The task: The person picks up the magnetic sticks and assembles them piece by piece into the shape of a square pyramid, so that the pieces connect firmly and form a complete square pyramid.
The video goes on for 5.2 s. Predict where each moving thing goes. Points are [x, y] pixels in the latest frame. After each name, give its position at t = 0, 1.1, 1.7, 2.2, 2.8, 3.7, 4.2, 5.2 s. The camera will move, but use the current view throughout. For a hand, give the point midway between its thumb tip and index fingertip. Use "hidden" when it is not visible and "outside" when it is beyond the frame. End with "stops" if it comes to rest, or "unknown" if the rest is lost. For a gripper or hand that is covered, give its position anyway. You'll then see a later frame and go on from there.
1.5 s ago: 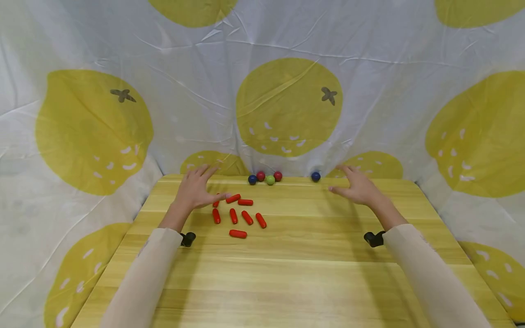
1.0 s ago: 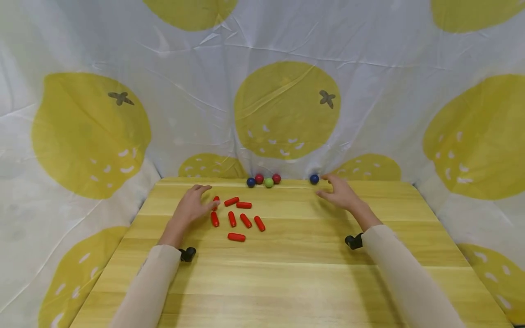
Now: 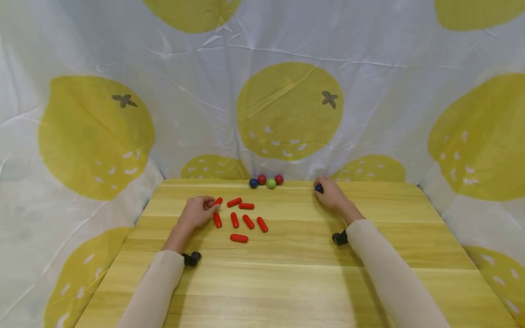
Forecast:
blue magnetic ball: [319, 189] [320, 209] [307, 215] [301, 218] [302, 222] [307, 222] stops
blue magnetic ball: [253, 183] [253, 183] [253, 183] [253, 183] [253, 183] [253, 183] [253, 184] [257, 195]
red magnetic stick: [217, 202] [233, 205] [272, 214] [287, 218] [289, 221] [293, 221] stops
left hand: [211, 204] [228, 207] [265, 216] [280, 220] [282, 222] [252, 190] [250, 183] [254, 194]
right hand: [308, 189] [313, 210] [302, 215] [294, 218] [286, 223] [294, 223] stops

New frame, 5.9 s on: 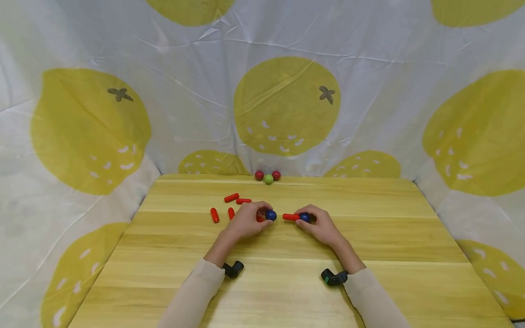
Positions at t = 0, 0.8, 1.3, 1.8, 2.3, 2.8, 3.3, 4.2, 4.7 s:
blue magnetic ball: [304, 218] [302, 223] [306, 223] [315, 241] [314, 243] [301, 242] [303, 242] [298, 245] [300, 247]
blue magnetic ball: [271, 215] [278, 222] [284, 219] [297, 217] [303, 217] [301, 215] [300, 215] [296, 217] [297, 219]
red magnetic stick: [291, 217] [291, 222] [296, 222] [303, 224] [309, 231] [301, 229] [302, 229] [298, 231] [298, 236]
red magnetic stick: [215, 215] [215, 215] [215, 215] [214, 214] [213, 212] [224, 206] [253, 208] [283, 217] [284, 219]
left hand: [268, 218] [274, 224] [259, 211] [222, 202] [210, 213] [220, 208] [248, 210] [278, 218] [279, 220]

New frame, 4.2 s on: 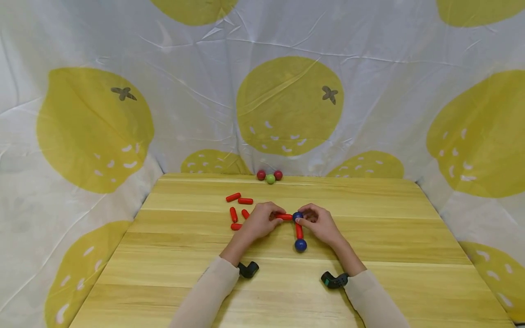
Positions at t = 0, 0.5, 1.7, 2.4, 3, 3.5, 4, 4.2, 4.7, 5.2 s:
blue magnetic ball: [300, 245] [302, 247] [306, 247] [306, 247] [306, 247] [306, 248] [306, 250] [305, 250] [305, 253] [291, 256]
blue magnetic ball: [298, 217] [299, 219] [303, 219] [303, 219] [302, 219] [302, 220] [302, 221] [302, 221] [303, 222] [305, 231]
red magnetic ball: [261, 175] [261, 175] [261, 175] [257, 183] [261, 201] [272, 216] [274, 220] [275, 220] [278, 220] [293, 217]
red magnetic stick: [299, 231] [300, 236] [304, 236] [304, 236] [304, 236] [304, 236] [304, 239] [304, 240] [305, 241] [302, 246]
red magnetic stick: [285, 217] [286, 219] [288, 219] [288, 218] [288, 218] [288, 219] [288, 221] [288, 221] [291, 221] [300, 225]
left hand: [280, 218] [281, 220] [258, 181] [256, 185] [259, 203] [267, 219] [271, 223] [271, 223] [253, 208] [230, 199]
right hand: [292, 216] [284, 220] [287, 221] [288, 221] [288, 221] [287, 221] [283, 222] [279, 222] [282, 221] [289, 218]

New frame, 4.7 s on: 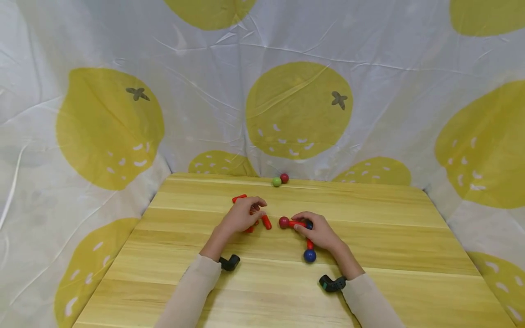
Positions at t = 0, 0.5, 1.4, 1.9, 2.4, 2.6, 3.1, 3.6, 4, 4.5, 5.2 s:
blue magnetic ball: [310, 256] [296, 259] [285, 255] [280, 252] [280, 253] [279, 254] [278, 253] [280, 254] stops
blue magnetic ball: [308, 225] [311, 234] [315, 251] stops
red magnetic ball: [284, 222] [300, 220] [307, 222] [305, 222] [305, 222] [304, 223] [305, 225] [307, 224] stops
red magnetic stick: [310, 244] [308, 250] [300, 254] stops
red magnetic stick: [297, 224] [306, 228] [311, 238] [308, 238] [307, 238] [307, 239] [307, 241] [310, 242] stops
red magnetic stick: [239, 198] [239, 198] [247, 199] [276, 217] [292, 223] [292, 225] [292, 224] [294, 224] stops
left hand: [260, 210] [237, 200] [240, 200] [269, 219] [283, 224] [284, 225] [284, 225] [273, 206] [269, 188] [274, 186] [270, 190]

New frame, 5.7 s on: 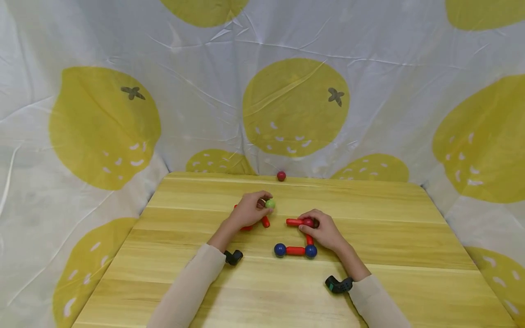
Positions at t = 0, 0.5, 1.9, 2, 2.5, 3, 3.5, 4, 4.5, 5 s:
blue magnetic ball: [280, 250] [279, 250] [279, 248] [279, 248] [279, 248] [280, 248] [278, 247] [278, 247] [276, 246] [273, 241]
blue magnetic ball: [311, 251] [310, 251] [310, 249] [310, 249] [310, 249] [310, 249] [309, 248] [308, 248] [307, 247] [303, 242]
green magnetic ball: [270, 203] [275, 218] [280, 221] [279, 221] [279, 221] [280, 221] [279, 219] [278, 219] [277, 219] [274, 215]
red magnetic stick: [295, 251] [295, 251] [295, 248] [294, 248] [294, 249] [295, 249] [294, 248] [293, 248] [291, 247] [288, 242]
red magnetic stick: [309, 240] [309, 239] [309, 238] [308, 238] [308, 239] [309, 239] [308, 238] [307, 238] [305, 237] [302, 229]
red magnetic stick: [266, 221] [266, 221] [266, 221] [264, 218] [264, 216] [271, 221] [274, 232] [277, 232] [276, 232] [274, 227]
left hand: [268, 206] [271, 221] [263, 214] [263, 215] [258, 216] [263, 222] [269, 230] [271, 231] [271, 231] [269, 227]

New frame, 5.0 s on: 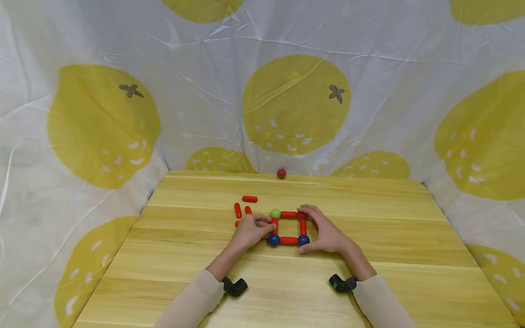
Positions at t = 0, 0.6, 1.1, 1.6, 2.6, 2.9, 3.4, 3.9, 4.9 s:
blue magnetic ball: [273, 240] [274, 236] [275, 237] [275, 237] [280, 239] [288, 242] [295, 242] [303, 241] [303, 240]
blue magnetic ball: [304, 241] [303, 237] [304, 237] [304, 237] [308, 233] [310, 226] [305, 218] [303, 214] [303, 214]
red magnetic ball: [302, 215] [302, 212] [302, 213] [302, 213] [300, 209] [292, 206] [281, 207] [277, 210] [277, 210]
green magnetic ball: [275, 213] [275, 210] [276, 211] [276, 211] [274, 212] [271, 220] [269, 228] [274, 234] [273, 235]
red magnetic stick: [289, 241] [289, 237] [289, 237] [289, 237] [294, 235] [300, 234] [301, 229] [303, 224] [303, 223]
red magnetic stick: [303, 227] [303, 223] [303, 224] [303, 224] [303, 220] [301, 216] [293, 213] stops
red magnetic stick: [289, 215] [289, 211] [289, 212] [289, 212] [287, 211] [282, 213] [275, 216] [275, 221] [275, 221]
red magnetic stick: [275, 226] [275, 222] [275, 223] [275, 223] [276, 224] [278, 230] [282, 236] [288, 238] [288, 238]
red magnetic stick: [237, 223] [241, 225] [244, 226] [265, 219] [280, 229] [288, 234] [295, 234] [303, 232] [303, 231]
left hand: [269, 225] [246, 221] [243, 227] [259, 219] [269, 224] [266, 221] [267, 230] [268, 232] [228, 206]
right hand: [294, 229] [295, 226] [295, 226] [296, 226] [296, 223] [298, 223] [300, 218] [295, 226] [295, 226]

